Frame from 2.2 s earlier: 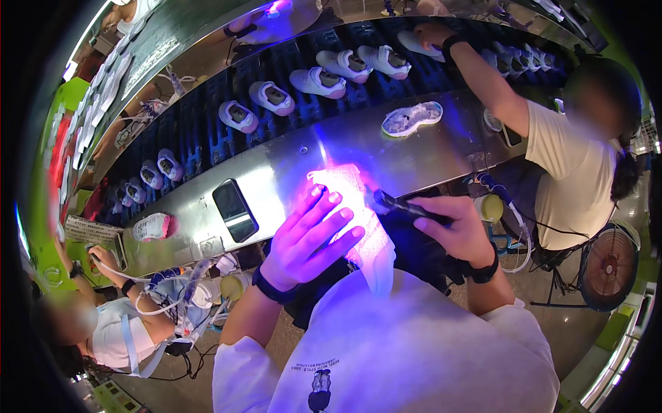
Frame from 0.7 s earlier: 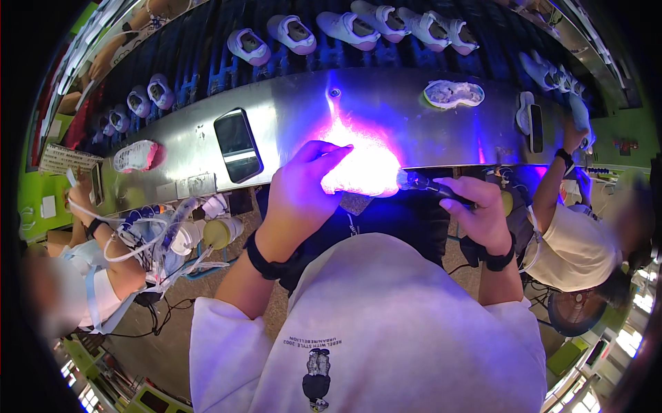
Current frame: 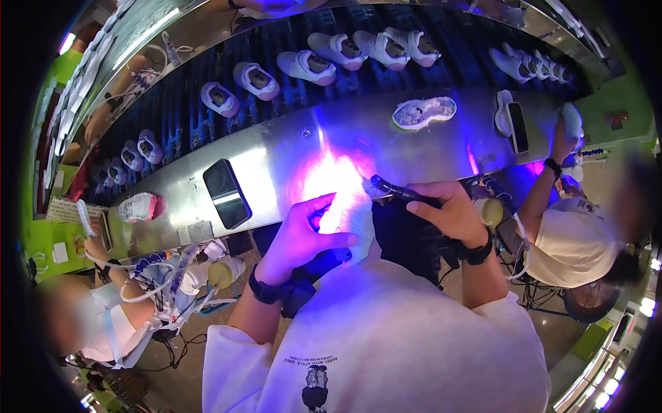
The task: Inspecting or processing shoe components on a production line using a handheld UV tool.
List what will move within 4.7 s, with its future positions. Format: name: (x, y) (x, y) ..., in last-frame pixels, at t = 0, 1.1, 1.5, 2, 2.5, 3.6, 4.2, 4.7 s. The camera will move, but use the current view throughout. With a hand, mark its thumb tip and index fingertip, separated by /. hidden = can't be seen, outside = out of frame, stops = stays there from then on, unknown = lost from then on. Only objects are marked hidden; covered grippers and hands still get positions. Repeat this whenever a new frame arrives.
black-handled brush tool: (401, 192) (418, 208) (406, 196) (384, 189) (403, 204) (448, 162) (464, 156) (476, 171)
white knit shoe upper: (346, 206) (342, 189) (331, 196) (318, 203) (343, 205) (168, 125) stops
white knit shoe upper: (255, 81) (255, 81) (255, 81) (255, 81) (255, 81) (255, 81) (262, 90) (422, 150)
left hand: (355, 242)/(340, 197) (331, 185)/(333, 178) (310, 189)/(325, 199) (295, 200)/(316, 211) (326, 208)/(371, 218) (174, 114)/(166, 121) (253, 97)/(244, 77) (399, 173)/(407, 149)
right hand: (408, 210)/(403, 193) (422, 227)/(421, 207) (422, 212)/(416, 188) (404, 205)/(394, 178) (406, 217)/(402, 195) (448, 186)/(450, 167) (455, 179)/(461, 155) (469, 195)/(475, 170)

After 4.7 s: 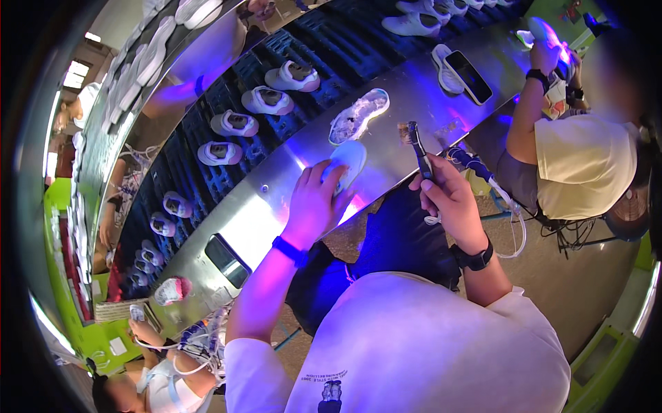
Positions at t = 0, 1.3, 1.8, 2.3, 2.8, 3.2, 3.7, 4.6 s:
black-handled brush tool: (421, 155) (332, 213) (379, 226) (379, 222) (379, 228) (378, 211) (368, 199) (398, 222)
white knit shoe upper: (343, 168) (311, 255) (317, 231) (317, 234) (317, 229) (320, 230) (327, 231) (321, 224)
left hand: (348, 195)/(343, 168) (298, 272)/(300, 269) (307, 249)/(312, 233) (306, 251)/(302, 223) (308, 251)/(295, 221) (319, 257)/(306, 221) (343, 259)/(324, 219) (322, 228)/(317, 218)
right hand: (425, 185)/(422, 154) (349, 224)/(328, 200) (390, 242)/(373, 219) (388, 239)/(371, 218) (389, 243)/(376, 220) (390, 220)/(373, 203) (379, 213)/(368, 194) (406, 236)/(391, 217)

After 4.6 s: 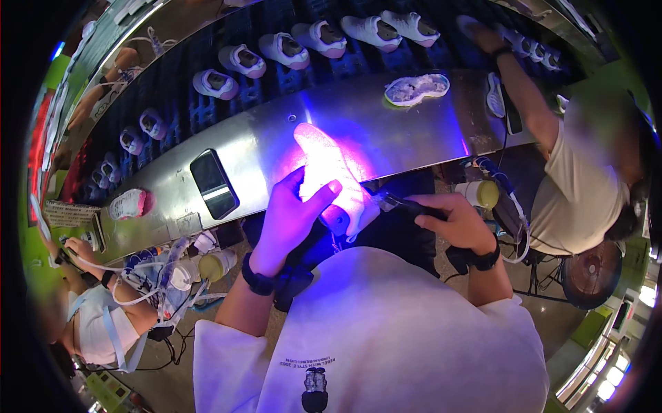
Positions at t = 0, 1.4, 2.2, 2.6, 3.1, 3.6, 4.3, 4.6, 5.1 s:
black-handled brush tool: (412, 206) (360, 170) (392, 180) (428, 147) (421, 133) (445, 139) (451, 144) (455, 164) (405, 167)
white knit shoe upper: (333, 181) (311, 191) (315, 182) (176, 98) (162, 114) stops
white knit shoe upper: (242, 61) (242, 61) (242, 61) (242, 61) (242, 61) (202, 63) (375, 135) (382, 142) (362, 205)
left hand: (337, 185)/(328, 173) (279, 184)/(307, 189) (298, 175)/(334, 175) (187, 95)/(166, 99) (213, 89)/(192, 75) (238, 81)/(215, 54) (328, 171)/(322, 133) (354, 174)/(340, 128) (341, 219)/(362, 210)
right hand: (416, 223)/(406, 198) (384, 186)/(365, 157) (396, 189)/(388, 164) (426, 170)/(426, 149) (422, 157)/(423, 133) (443, 164)/(446, 140) (453, 166)/(451, 135) (455, 186)/(454, 154) (416, 185)/(406, 150)

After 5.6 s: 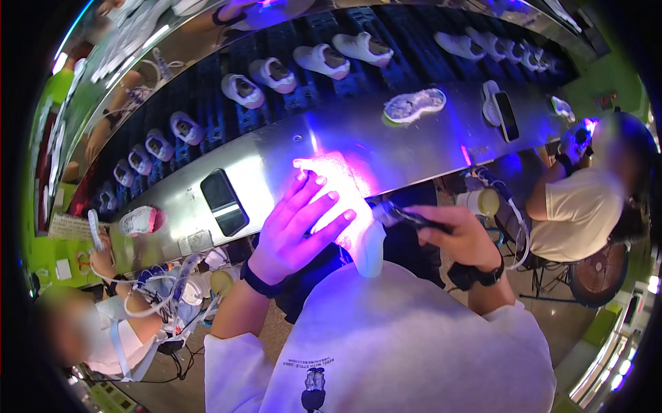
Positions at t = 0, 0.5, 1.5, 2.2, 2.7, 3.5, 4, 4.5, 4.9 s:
black-handled brush tool: (409, 217) (420, 210) (408, 209) (398, 172) (400, 202) (417, 194) (393, 175) (391, 186) (381, 179)
white knit shoe upper: (346, 210) (359, 202) (344, 197) (350, 196) (344, 195) (352, 174) (340, 188) (330, 193) (330, 162)
left hand: (332, 225)/(350, 213) (331, 210)/(356, 190) (322, 216)/(327, 181) (360, 225)/(343, 185) (353, 211)/(350, 200) (344, 171)/(345, 178) (317, 188)/(336, 196) (321, 198)/(361, 207) (326, 177)/(319, 152)
right hand: (419, 235)/(405, 207) (427, 228)/(415, 200) (415, 224)/(406, 197) (406, 186)/(396, 165) (405, 216)/(393, 193) (429, 210)/(419, 186) (416, 185)/(397, 161) (396, 197)/(383, 173) (388, 195)/(380, 170)

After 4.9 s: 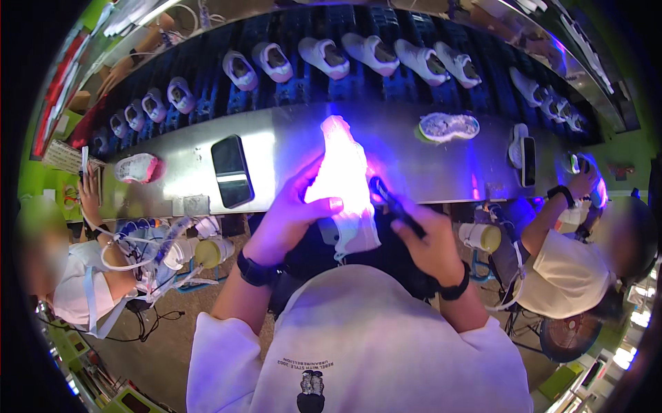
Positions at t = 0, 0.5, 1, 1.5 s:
black-handled brush tool: (394, 205) (461, 192) (446, 187) (457, 192)
white knit shoe upper: (344, 186) (213, 69) (201, 76) (196, 84)
white knit shoe upper: (272, 61) (272, 61) (272, 61) (249, 59)
left hand: (335, 196)/(334, 157) (222, 63)/(211, 65) (212, 70)/(204, 75) (284, 65)/(270, 61)
right hand: (396, 226)/(396, 195) (454, 214)/(455, 197) (441, 207)/(443, 190) (448, 214)/(451, 193)

